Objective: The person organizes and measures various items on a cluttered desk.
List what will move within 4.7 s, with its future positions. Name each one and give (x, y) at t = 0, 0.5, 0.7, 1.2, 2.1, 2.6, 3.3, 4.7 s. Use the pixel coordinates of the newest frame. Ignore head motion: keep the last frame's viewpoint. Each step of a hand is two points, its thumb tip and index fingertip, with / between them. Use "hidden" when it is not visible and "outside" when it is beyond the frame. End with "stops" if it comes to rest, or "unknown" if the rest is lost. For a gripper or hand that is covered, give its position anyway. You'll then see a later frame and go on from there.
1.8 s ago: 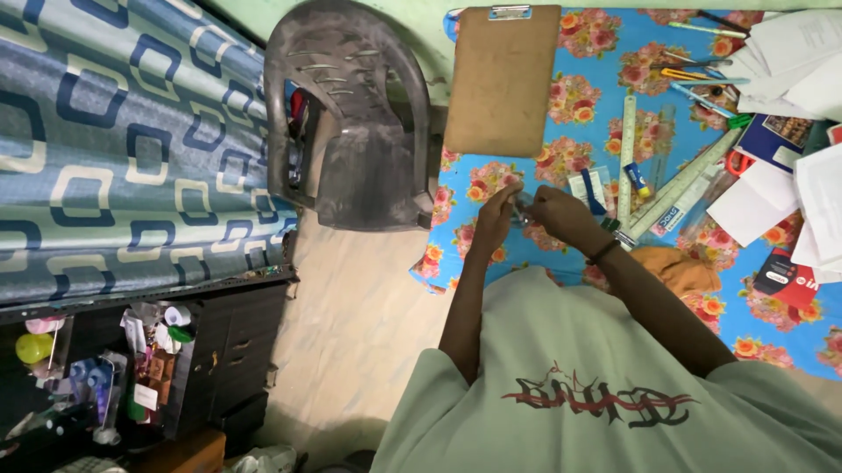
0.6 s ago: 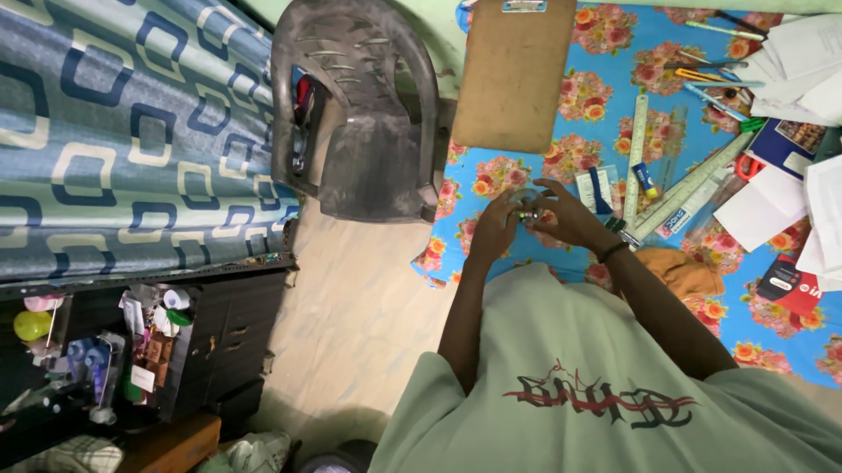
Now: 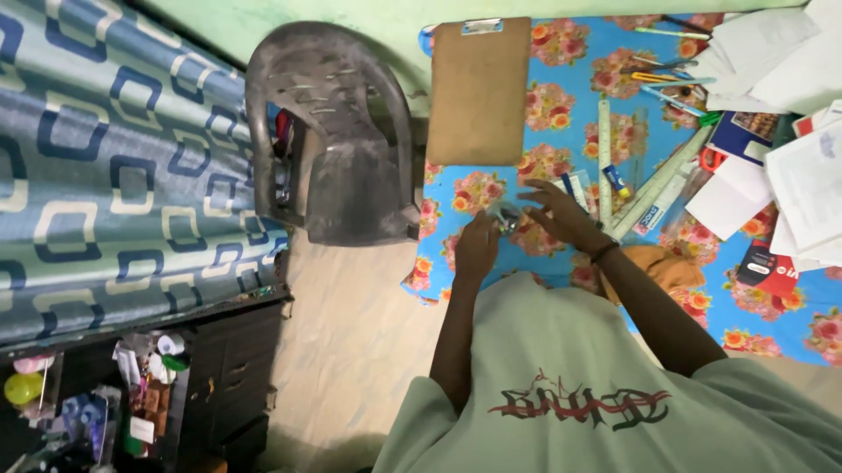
light blue pen: (672, 101) (672, 101) (679, 96) (668, 118) (559, 222) (433, 197) (453, 234) (492, 227)
left hand: (495, 227)/(493, 217) (498, 215)/(491, 197) (493, 212)/(479, 187) (519, 217)/(500, 186) (550, 191)/(559, 191) (436, 173)/(441, 170) (450, 187)/(458, 185) (501, 200)/(499, 183)
right hand: (527, 211)/(519, 196) (645, 135)/(666, 107) (667, 126)/(678, 112) (660, 145)/(673, 140) (552, 215)/(541, 203) (551, 232)/(557, 238) (529, 235)/(514, 234) (554, 213)/(548, 201)

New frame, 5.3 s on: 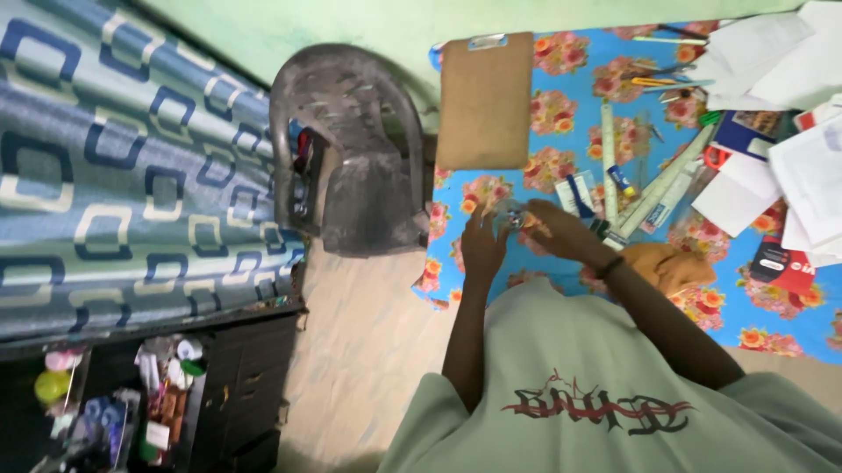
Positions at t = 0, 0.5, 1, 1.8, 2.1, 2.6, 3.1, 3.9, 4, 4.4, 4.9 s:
yellow pens: (654, 81) (654, 81) (654, 81) (644, 119) (641, 132) (625, 171) (608, 197) (574, 228) (567, 230) (574, 252) (551, 256)
bunch of teal and dark pens: (676, 85) (676, 85) (676, 85) (650, 108) (645, 140) (655, 163) (625, 218) (637, 250) (638, 256) (629, 262) (575, 232)
left hand: (507, 225)/(494, 212) (517, 230)/(500, 213) (526, 202)/(522, 194) (510, 189)/(508, 184) (526, 198)/(524, 192) (586, 204)/(583, 186) (598, 220)/(599, 223) (568, 238)/(579, 241) (563, 243)/(574, 245) (563, 270)/(566, 251) (540, 281)/(549, 262)
right hand: (529, 234)/(523, 203) (516, 243)/(510, 205) (640, 129)/(647, 114) (658, 109)/(663, 109) (638, 148)/(654, 151) (628, 175)/(635, 202) (621, 209)/(611, 218) (645, 237)/(633, 238) (645, 241)/(635, 241) (637, 239)/(627, 240) (553, 237)/(564, 252)

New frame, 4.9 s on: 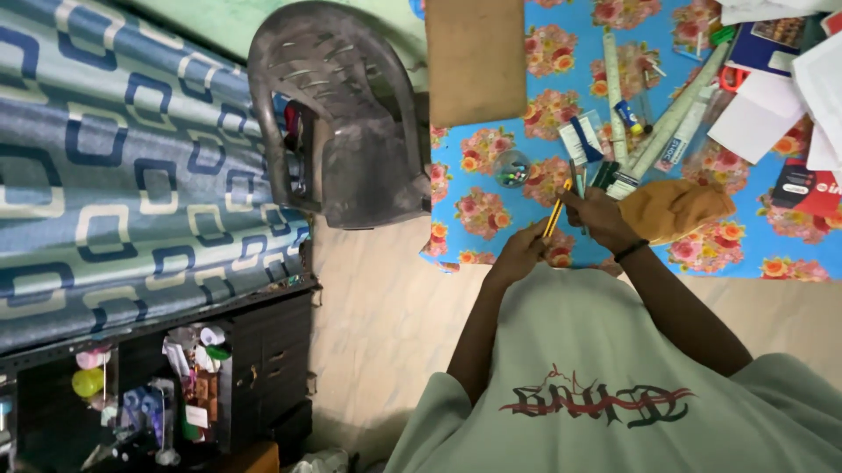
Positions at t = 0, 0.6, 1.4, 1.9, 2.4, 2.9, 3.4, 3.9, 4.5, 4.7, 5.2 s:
yellow pens: (556, 210) (543, 208) (508, 163) (505, 160) hidden hidden hidden hidden hidden hidden hidden
bunch of teal and dark pens: (580, 184) (570, 183) (596, 188) (610, 199) (612, 201) (625, 199) (627, 196) (631, 198) (621, 202) (621, 201) (616, 189)
left hand: (546, 238)/(555, 217) (533, 225)/(541, 220) (514, 171)/(499, 151) (487, 150)/(489, 135) (514, 164)/(510, 158) (518, 155)/(516, 146) (601, 206)/(604, 209) (598, 209)/(608, 205) (508, 143)/(509, 132) (502, 157)/(503, 145) (504, 175)/(505, 160)
right hand: (558, 191)/(570, 206) (548, 190)/(556, 199) (595, 168)/(572, 177) (606, 176)/(593, 176) (610, 181)/(596, 184) (628, 179)/(608, 177) (633, 172)/(619, 161) (640, 161)/(620, 160) (638, 161)/(624, 160) (638, 161)/(625, 160) (634, 155)/(622, 148)

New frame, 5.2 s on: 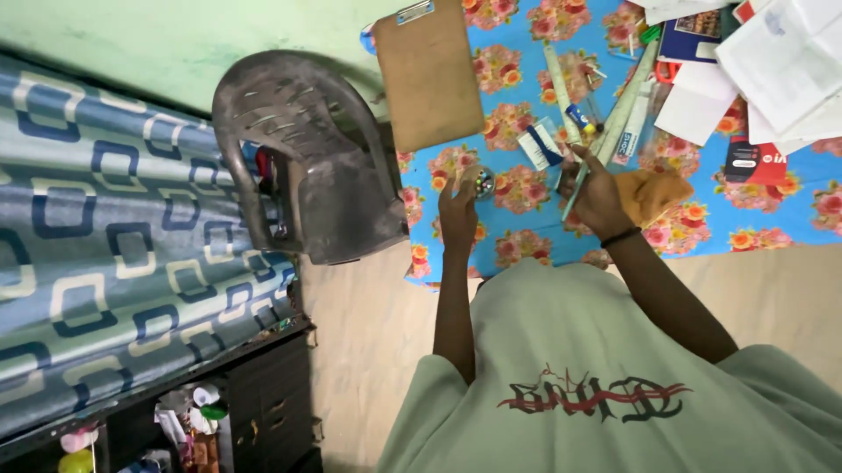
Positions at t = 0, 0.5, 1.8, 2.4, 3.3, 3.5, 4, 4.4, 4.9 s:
bunch of teal and dark pens: (576, 187) (558, 182) (543, 175) (521, 188) (494, 188) hidden hidden hidden hidden
left hand: (472, 191)/(469, 177) (544, 195)/(540, 181) (536, 203)/(548, 204) (509, 215)/(515, 206) (486, 208)/(479, 181) (497, 205)/(482, 181) (498, 209)/(470, 183) (499, 191)/(490, 170) (509, 197)/(501, 171)
right hand: (586, 151)/(574, 148) (568, 159)/(557, 153) (542, 182)/(526, 185) (521, 174)/(516, 169) (505, 180)/(498, 167) (497, 197)/(488, 175) (498, 207)/(486, 180) (604, 141)/(609, 126) (654, 75)/(666, 64)

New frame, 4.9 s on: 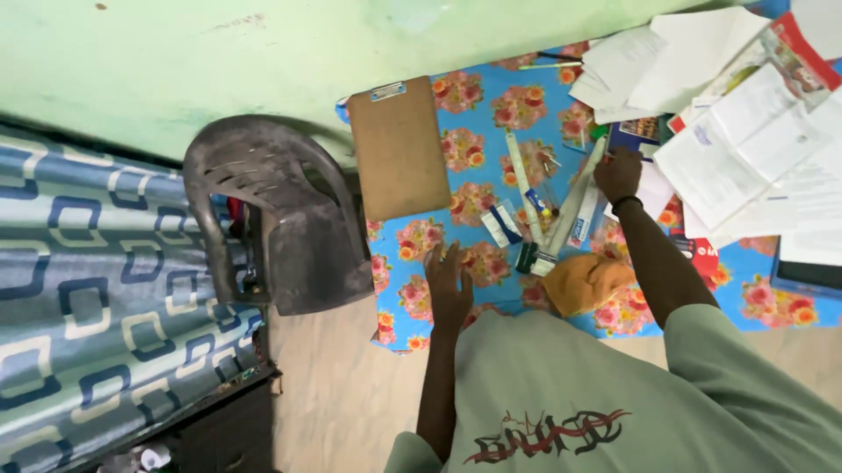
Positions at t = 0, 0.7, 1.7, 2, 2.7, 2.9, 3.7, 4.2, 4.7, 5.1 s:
light green pen: (550, 66) hidden (554, 123) (564, 125) (532, 164) (505, 214) (523, 266) (521, 241) (481, 247) (432, 249)
black pen: (559, 56) (558, 53) (552, 115) (551, 132) (526, 166) (499, 230) (455, 244) (430, 250) hidden hidden
left hand: (464, 270)/(456, 245) (503, 220)/(513, 206) (525, 225)/(531, 215) (533, 282)/(539, 273) (487, 306)/(491, 292) (494, 258)/(496, 249) (449, 231)/(453, 225) (431, 242)/(427, 234) (427, 255)/(430, 245) (430, 254)/(426, 240)
right hand: (599, 159)/(609, 151) (559, 75)/(572, 39) (550, 142)/(563, 148) (564, 134)/(572, 140) (531, 188)/(534, 197) (524, 230)/(522, 247) (522, 252)/(520, 250) (526, 237)/(517, 226) (488, 234)/(496, 203) (444, 244)/(436, 232)

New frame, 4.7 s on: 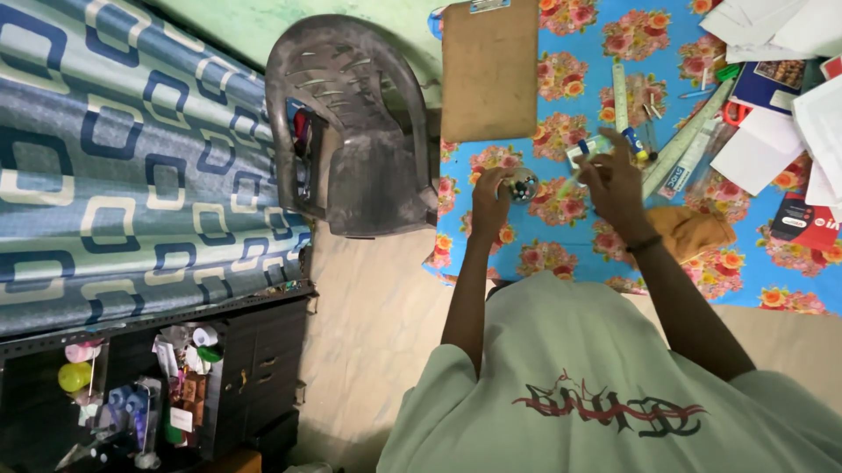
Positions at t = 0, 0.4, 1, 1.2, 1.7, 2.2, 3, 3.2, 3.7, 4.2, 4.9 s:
light green pen: (579, 171) (517, 172) hidden hidden hidden hidden hidden hidden hidden hidden hidden
orange cloth: (684, 233) (684, 233) (684, 233) (684, 233) (684, 233) (684, 233) (684, 233) (684, 233) (684, 233) (684, 233) (657, 228)
left hand: (504, 182)/(509, 171) (508, 181)/(507, 166) (518, 171)/(503, 152) (531, 164)/(506, 146) (524, 168)/(513, 155) (520, 169)/(515, 162) (520, 166)/(515, 160) (520, 166)/(516, 162) (548, 171)/(544, 151) (656, 220)/(669, 203) (601, 185)/(604, 180)
right hand: (583, 162)/(602, 128) (526, 171)/(520, 156) (568, 209)/(566, 181) (604, 228)/(607, 209) (678, 177)/(698, 150) (724, 184)/(746, 181) (720, 205)/(747, 207) (719, 201)/(737, 205) (690, 201)/(704, 205) (679, 173)/(712, 166) (617, 213)/(614, 207)

